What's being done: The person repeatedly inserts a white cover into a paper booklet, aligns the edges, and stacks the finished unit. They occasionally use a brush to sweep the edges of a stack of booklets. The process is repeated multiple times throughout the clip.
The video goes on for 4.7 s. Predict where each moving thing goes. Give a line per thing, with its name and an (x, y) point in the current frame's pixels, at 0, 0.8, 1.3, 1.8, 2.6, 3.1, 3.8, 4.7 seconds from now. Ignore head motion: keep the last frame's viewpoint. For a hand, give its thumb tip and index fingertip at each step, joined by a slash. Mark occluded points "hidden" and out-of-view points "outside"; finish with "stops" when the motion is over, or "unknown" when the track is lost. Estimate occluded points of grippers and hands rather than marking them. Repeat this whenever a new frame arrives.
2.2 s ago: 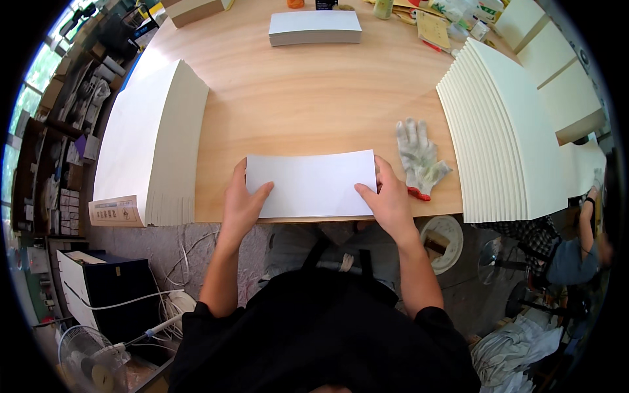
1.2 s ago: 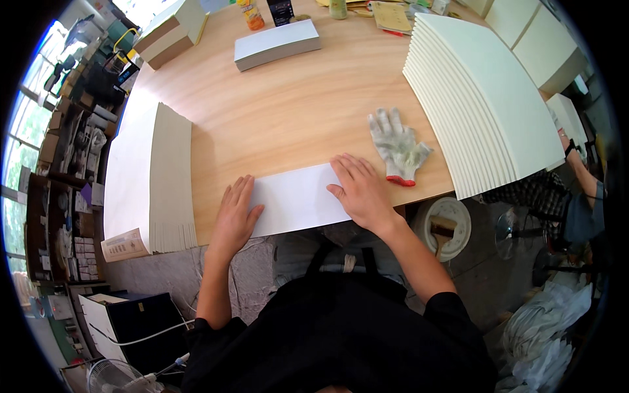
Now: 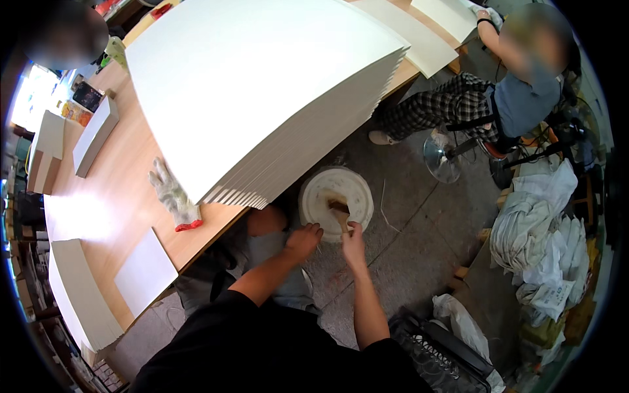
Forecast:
wide wooden glue brush: (340, 211) (356, 215) (341, 214) (365, 218) (402, 221) (353, 155) (348, 144) (348, 152)
round white bucket lid: (336, 201) (335, 169) (331, 174) (327, 173) (337, 201) (337, 206) stops
left hand: (316, 239)/(318, 234) (316, 197)/(313, 190) (313, 197)/(310, 191) (312, 196)/(309, 192) (327, 230)/(331, 223) (292, 304)/(295, 292) (280, 61)/(290, 50) (280, 63)/(292, 49)
right hand: (344, 233)/(349, 225) (371, 232)/(372, 227) (351, 221)/(352, 220) (378, 235)/(368, 236) (392, 242)/(381, 246) (363, 195)/(365, 189) (356, 179)/(358, 187) (355, 193)/(366, 166)

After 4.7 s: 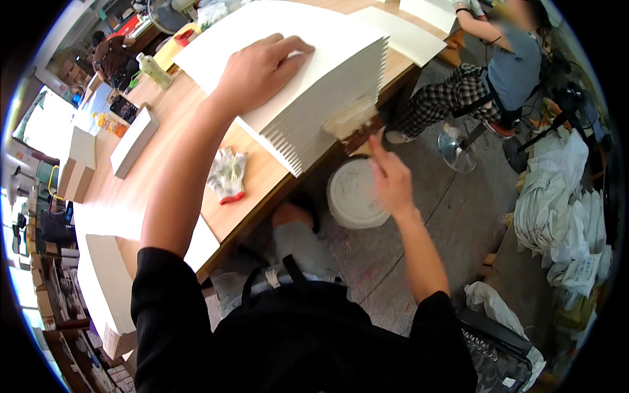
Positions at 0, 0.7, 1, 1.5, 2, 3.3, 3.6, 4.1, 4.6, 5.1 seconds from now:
wide wooden glue brush: (360, 132) (351, 133) (364, 108) (289, 176) (329, 156) (387, 73) (354, 88) (430, 50) (415, 85) (382, 110)
right hand: (370, 162)/(374, 134) (362, 152)/(363, 129) (361, 155)/(365, 130) (307, 211)/(310, 179) (325, 214)/(330, 177) (391, 87)/(412, 95) (376, 95)/(403, 96) (421, 67)/(435, 75) (408, 103)/(418, 106) (388, 131)/(395, 136)

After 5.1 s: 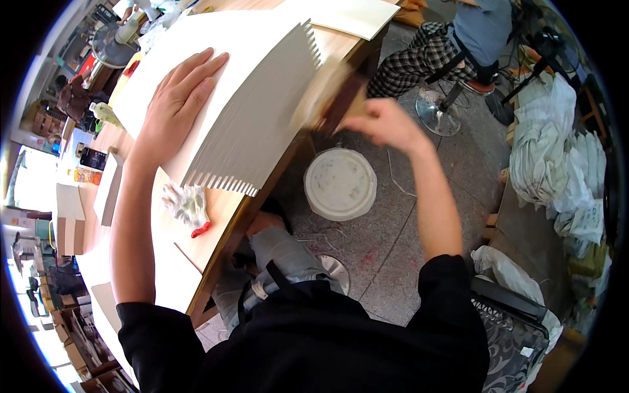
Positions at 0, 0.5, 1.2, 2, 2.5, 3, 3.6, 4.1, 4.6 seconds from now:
wide wooden glue brush: (336, 98) (336, 123) (281, 185) (309, 94) (355, 159) (341, 186) (337, 202) stops
cream paper booklet: (201, 79) (201, 79) (201, 79) (201, 79) (201, 79) (193, 78) (164, 84) (142, 169) (153, 233)
right hand: (346, 121)/(358, 124) (349, 134)/(358, 143) (294, 205)/(300, 209) (331, 114)/(334, 112) (368, 182)/(364, 162) (319, 207)/(316, 196) (205, 187)/(203, 145) (208, 173)/(201, 157) (174, 216)/(173, 210)

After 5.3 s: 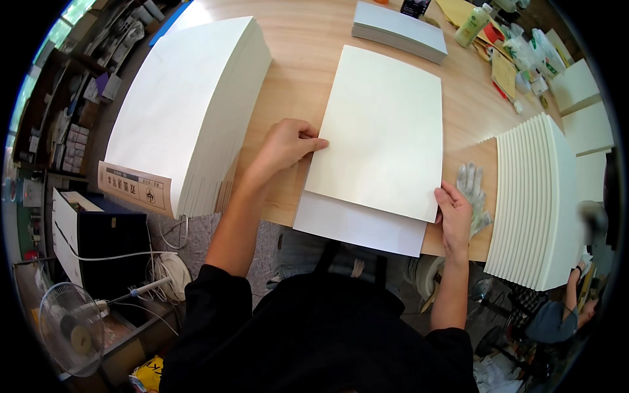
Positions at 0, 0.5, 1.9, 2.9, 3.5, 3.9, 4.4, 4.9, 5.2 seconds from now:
grey work glove with red cuff: (473, 196) (473, 196) (473, 196) (473, 196) (473, 196) (473, 196) (460, 211) (413, 204) (332, 190)
brown printed cover strip with white back: hidden (358, 226) (358, 226) (369, 231) (367, 194) (367, 191) (372, 190) (358, 193) (368, 193)
left hand: (323, 143)/(315, 144) (294, 200)/(295, 178) (296, 200)/(298, 177) (349, 235)/(379, 192) (334, 192)/(320, 178) (343, 183)/(325, 172) (360, 176)/(419, 189) (363, 182)/(412, 193) (369, 180)/(416, 193)
right hand: (437, 188)/(435, 181) (430, 199)/(429, 192) (428, 199)/(429, 192) (405, 255)/(422, 219) (409, 201)/(420, 202) (409, 195)/(420, 199) (465, 196)/(467, 192) (401, 222)/(398, 213) (290, 205)/(290, 198)

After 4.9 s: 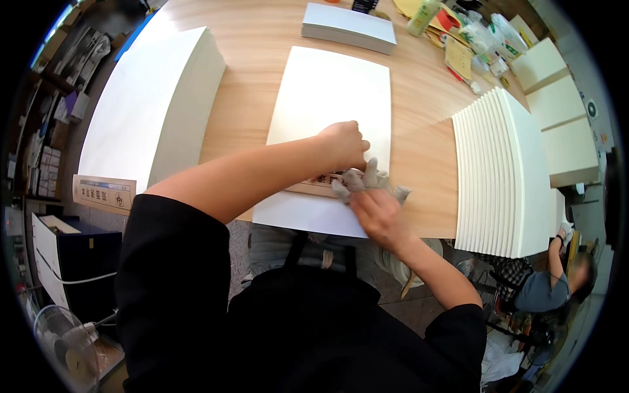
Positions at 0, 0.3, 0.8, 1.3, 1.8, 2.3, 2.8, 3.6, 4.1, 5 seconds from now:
thin stack of white cover sheets: (307, 213) (307, 213) (307, 213) (307, 213) (307, 213) (307, 213) (307, 213) (307, 213) (307, 213) (318, 199)
cream paper booklet: (332, 113) (332, 113) (332, 113) (336, 114) (349, 89) (130, 104) (138, 116) (134, 118) (135, 103) (135, 103)
grey work glove with red cuff: (368, 187) (289, 181) (309, 195) (431, 186) (436, 197) stops
brown printed cover strip with white back: (316, 185) (327, 183) (333, 186) (331, 180) (344, 117) (118, 190) (127, 188) (110, 203) (103, 189) (103, 189)
left hand: (319, 173)/(369, 179) (324, 170)/(373, 178) (337, 171)/(372, 182) (313, 189)/(335, 174) (322, 94)/(315, 93) (95, 198)/(81, 178) (95, 207)/(86, 179) (69, 206)/(81, 181) (55, 272)/(47, 245) (278, 230)/(295, 173)
right hand: (360, 207)/(355, 198) (249, 202)/(249, 195) (276, 208)/(276, 200) (425, 197)/(425, 187) (393, 124)/(378, 131) (178, 72)/(181, 72) (193, 66)/(203, 73) (206, 14)/(189, 39) (284, 46)/(280, 61) (353, 234)/(357, 184)

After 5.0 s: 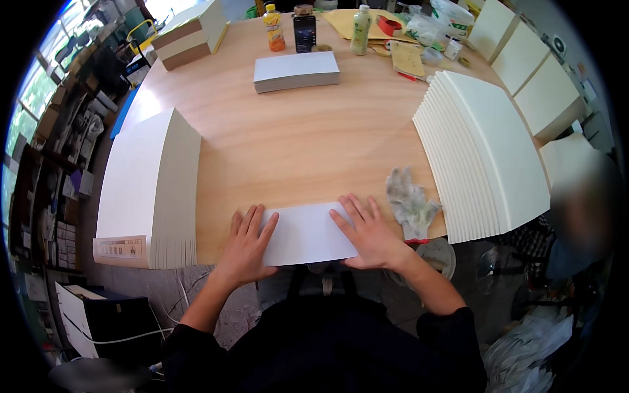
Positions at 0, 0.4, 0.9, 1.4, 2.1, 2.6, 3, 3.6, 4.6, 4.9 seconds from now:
cream paper booklet: (501, 142) (501, 142) (499, 149) (505, 133) (321, 156) (305, 160) (307, 163) (300, 167) stops
left hand: (275, 268)/(275, 216) (425, 173)/(440, 155) (497, 203)/(512, 192) (496, 136)/(492, 122) (255, 170)/(268, 175) (254, 194)/(256, 197) (245, 201)/(246, 203) (251, 248)/(245, 229) stops
right hand: (345, 258)/(334, 212) (379, 242)/(391, 222) (450, 246)/(471, 245) (469, 247)/(486, 233) (388, 190)/(378, 170) (369, 193)/(366, 185) (367, 196)/(364, 191) (364, 203)/(364, 199) stops

